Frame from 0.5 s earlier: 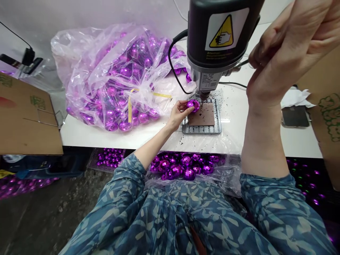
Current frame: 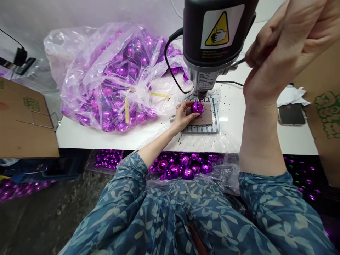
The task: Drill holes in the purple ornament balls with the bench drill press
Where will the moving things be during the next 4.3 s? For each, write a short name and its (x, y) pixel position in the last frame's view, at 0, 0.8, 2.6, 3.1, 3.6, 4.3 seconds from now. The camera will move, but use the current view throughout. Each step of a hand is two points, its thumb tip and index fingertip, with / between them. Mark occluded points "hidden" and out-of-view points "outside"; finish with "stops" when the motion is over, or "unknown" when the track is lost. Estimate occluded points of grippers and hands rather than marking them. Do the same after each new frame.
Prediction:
drill press feed lever: (240, 62) (237, 70) (242, 51) (242, 52) (241, 56) (240, 60)
purple ornament ball: (186, 76) (186, 76) hidden (170, 91) (179, 112) (193, 106)
right hand: outside/(273, 24) (273, 55)/(265, 86) unknown

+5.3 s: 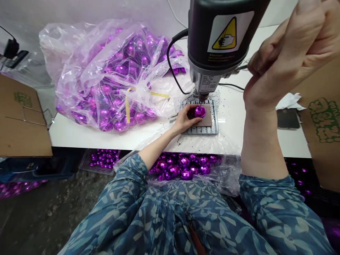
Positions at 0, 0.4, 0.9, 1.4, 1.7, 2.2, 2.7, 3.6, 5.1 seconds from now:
drill press feed lever: (243, 67) (241, 70) (239, 75) (237, 79) (242, 70) (243, 66) (243, 62) (242, 67) (239, 74)
purple ornament ball: hidden hidden hidden hidden hidden hidden hidden (186, 107) (200, 112)
left hand: (203, 118)/(198, 108) (203, 119)/(198, 107) (203, 119)/(198, 107) (203, 120)/(198, 107) (199, 123)/(193, 113) (177, 124)/(180, 121) (157, 87)/(158, 84) (184, 103)/(183, 102) (201, 119)/(199, 107)
right hand: (321, 2)/(279, 50) (309, 21)/(269, 69) (267, 76)/(260, 93) (253, 89)/(250, 102) (312, 9)/(284, 46) unknown

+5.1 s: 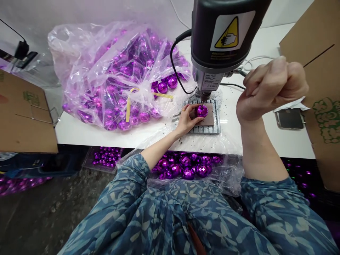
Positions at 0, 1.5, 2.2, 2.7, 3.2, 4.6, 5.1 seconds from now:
drill press feed lever: (242, 72) hidden (249, 59) (248, 59) (247, 61) (247, 66) (241, 74)
purple ornament ball: hidden hidden hidden (182, 108) (183, 109) (201, 111) (202, 112)
left hand: (203, 118)/(201, 107) (192, 177)/(197, 163) (170, 90)/(169, 82) (177, 100)/(180, 104) (179, 98)/(186, 106) (205, 119)/(200, 106) (206, 119)/(200, 106)

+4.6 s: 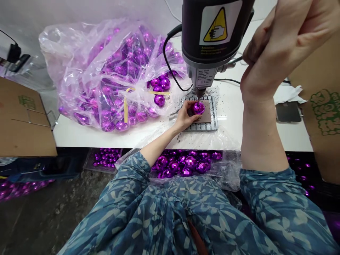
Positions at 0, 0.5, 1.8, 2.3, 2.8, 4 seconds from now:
drill press feed lever: (237, 59) (234, 68) hidden hidden (238, 58) (238, 60)
purple ornament ball: (159, 101) (159, 101) (159, 101) (161, 97) (179, 102) (196, 106)
left hand: (202, 116)/(196, 103) (203, 116)/(197, 103) (183, 162)/(184, 150) (169, 99)/(165, 92) (174, 95)/(181, 100) (198, 111)/(193, 101)
right hand: outside/(279, 35) (260, 64)/(260, 87) unknown

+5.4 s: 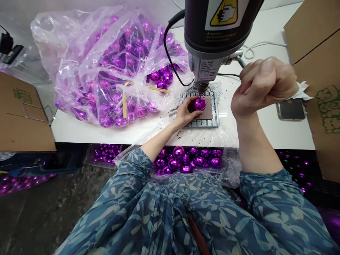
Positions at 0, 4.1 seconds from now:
drill press feed lever: (241, 62) (247, 48)
purple ornament ball: (162, 86) (201, 105)

